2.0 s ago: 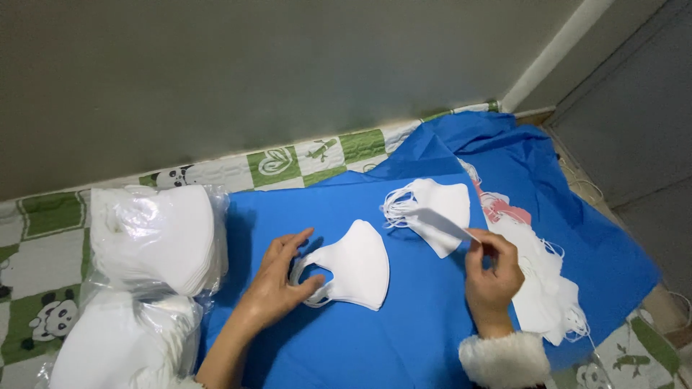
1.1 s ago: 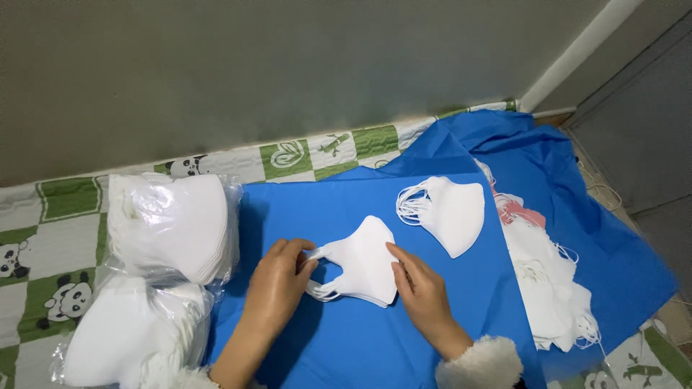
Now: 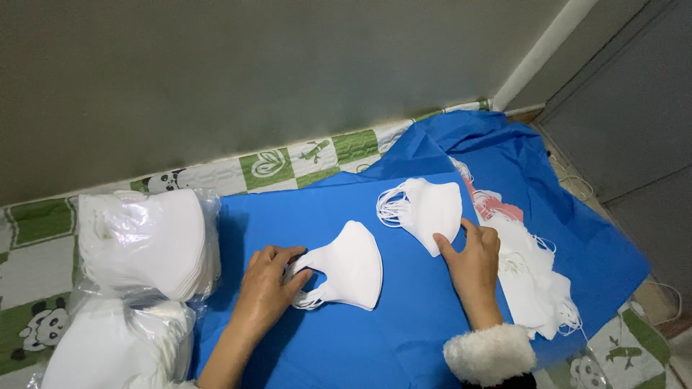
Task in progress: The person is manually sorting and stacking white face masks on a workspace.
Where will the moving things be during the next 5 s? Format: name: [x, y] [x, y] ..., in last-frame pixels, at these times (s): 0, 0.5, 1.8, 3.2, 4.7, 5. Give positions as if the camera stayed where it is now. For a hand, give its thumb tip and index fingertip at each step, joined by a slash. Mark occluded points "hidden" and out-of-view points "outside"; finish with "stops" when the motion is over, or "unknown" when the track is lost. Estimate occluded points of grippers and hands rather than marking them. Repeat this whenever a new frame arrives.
white face mask: [435, 214] [428, 227] [344, 267] [350, 269] hidden hidden
white face mask: hidden hidden [434, 213] [412, 233] [348, 270] [350, 269]
left hand: [307, 277]/[303, 252] [322, 275]/[294, 231] [295, 278]/[297, 259] [326, 278]/[297, 231] [303, 282]/[301, 257] [301, 281]/[300, 257]
right hand: [435, 235]/[464, 221] [449, 247]/[457, 236] [373, 275]/[370, 252] [446, 252]/[450, 245] [376, 277]/[370, 255] [418, 248]/[421, 231]

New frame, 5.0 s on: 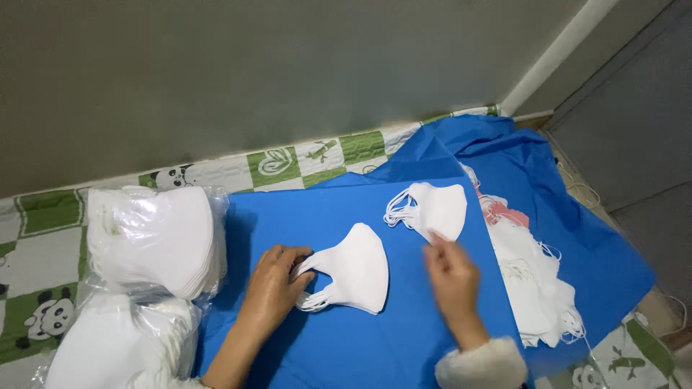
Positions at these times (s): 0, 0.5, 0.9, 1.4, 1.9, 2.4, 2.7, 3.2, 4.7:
white face mask: [439, 212] [437, 215] [439, 214] [439, 217] [386, 271] [357, 267] stops
left hand: [308, 279]/[308, 254] [311, 277]/[309, 252] [313, 278]/[309, 251] [315, 280]/[310, 250] [330, 281]/[315, 228] [305, 278]/[306, 265] [307, 279]/[308, 248] [308, 270]/[315, 251] [314, 274]/[313, 248]
right hand: [426, 250]/[430, 233] [437, 235]/[468, 223] [439, 238]/[467, 219] [459, 233]/[456, 219] [422, 293]/[422, 273] [383, 275]/[380, 247] [380, 277]/[376, 250] [379, 279]/[377, 252] [441, 235]/[459, 214]

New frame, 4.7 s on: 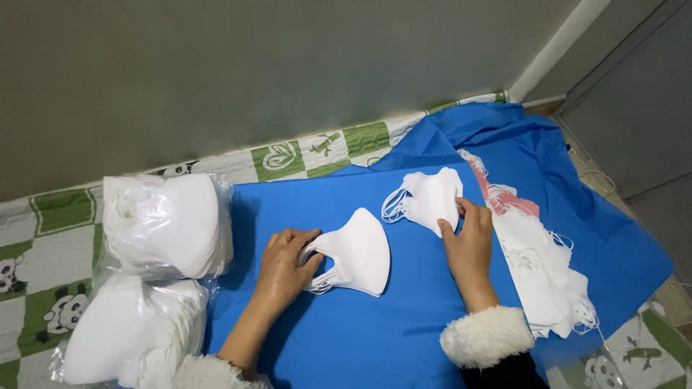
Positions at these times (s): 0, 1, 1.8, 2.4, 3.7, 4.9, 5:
white face mask: [436, 201] [362, 247] [355, 252] [355, 252] [355, 252] hidden hidden
white face mask: hidden [436, 197] [436, 197] [427, 197] [447, 196] [353, 228] [360, 216]
left hand: [318, 260]/[318, 235] [310, 262]/[308, 257] [313, 260]/[314, 239] [311, 259]/[312, 241] [312, 260]/[301, 224] [315, 269]/[316, 243] [315, 266]/[316, 243]
right hand: [442, 220]/[459, 200] [386, 253]/[377, 231] [427, 225]/[437, 207] [430, 220]/[459, 200] [475, 223]/[478, 211] [384, 272]/[379, 242] [388, 253]/[382, 228]

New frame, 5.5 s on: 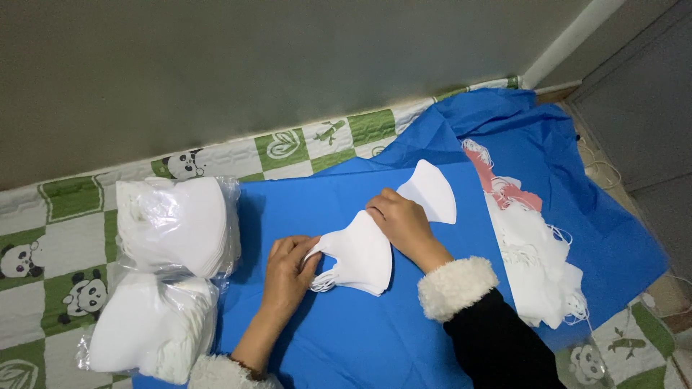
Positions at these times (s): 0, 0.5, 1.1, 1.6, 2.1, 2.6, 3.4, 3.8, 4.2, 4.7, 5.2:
white face mask: [432, 192] [432, 192] [432, 192] [432, 192] [429, 195] [400, 268] [357, 251] [359, 250] stops
bunch of white face masks: [555, 290] [555, 290] [555, 290] [555, 290] [555, 290] [555, 290] [555, 290] [555, 290] [555, 290] [555, 290] [554, 271]
left hand: [318, 258]/[321, 240] [320, 259]/[321, 239] [320, 260]/[320, 240] [320, 258]/[319, 236] [320, 254]/[310, 225] [361, 277]/[353, 254] [317, 265]/[305, 237] [306, 259]/[309, 244] [312, 258]/[311, 241] stops
right hand: [371, 209]/[369, 207] [478, 190]/[479, 193] [381, 207]/[381, 209] [476, 194]/[495, 175] [438, 198]/[446, 188] [427, 255]/[423, 233] [381, 251]/[375, 223] [385, 251]/[372, 234] [517, 251]/[516, 233] [536, 294]/[569, 299] [531, 284]/[592, 280]

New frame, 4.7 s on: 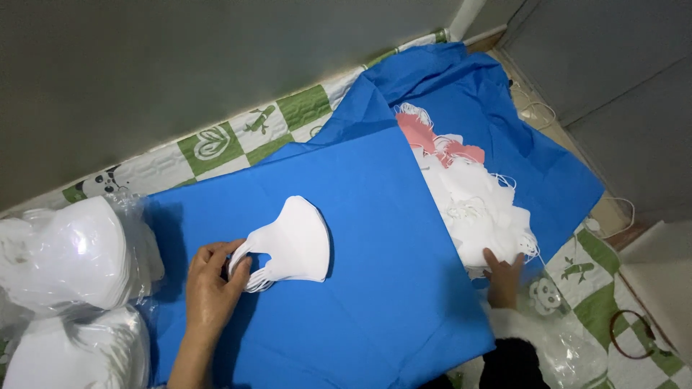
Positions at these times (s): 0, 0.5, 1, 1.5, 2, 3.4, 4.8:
bunch of white face masks: [496, 234] [496, 228] [561, 196] [377, 171] [375, 163] [381, 183] [381, 183]
right hand: [488, 253]/[519, 252] [481, 245]/[534, 230] [568, 211]/[645, 188] [398, 167]/[419, 127] [403, 160]/[425, 117] [426, 202]/[424, 197] [427, 204]/[432, 197]

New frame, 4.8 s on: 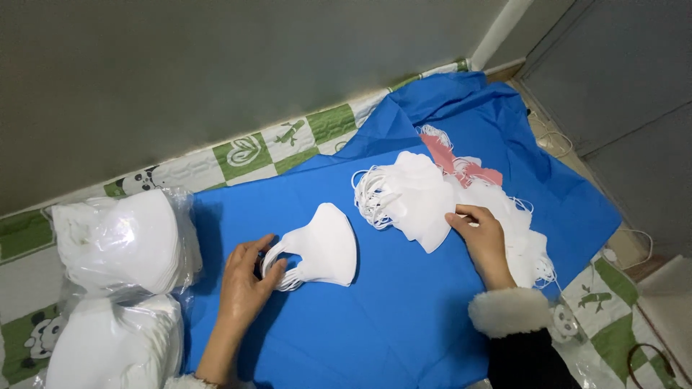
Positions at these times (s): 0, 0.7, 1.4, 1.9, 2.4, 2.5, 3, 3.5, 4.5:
white face mask: [425, 206] [329, 274] [301, 250] [300, 247] [300, 247] [300, 247] [300, 247] [300, 247] hidden
white face mask: hidden [411, 196] [411, 196] [411, 196] [416, 196] [416, 196] [417, 201] [356, 276] [322, 248]
left hand: [286, 264]/[271, 238] [314, 287]/[301, 263] [278, 265]/[270, 238] [280, 266]/[274, 241] [284, 264]/[274, 242] [285, 265]/[275, 242] [287, 266]/[271, 237] [317, 291]/[301, 245] [271, 261]/[269, 243]
right hand: [450, 218]/[455, 211] [378, 258]/[373, 246] [344, 234]/[338, 215] [368, 225]/[364, 211] [424, 217]/[449, 200] [423, 217]/[450, 199] [435, 216]/[445, 199] [392, 264]/[394, 256] [346, 240]/[341, 221]

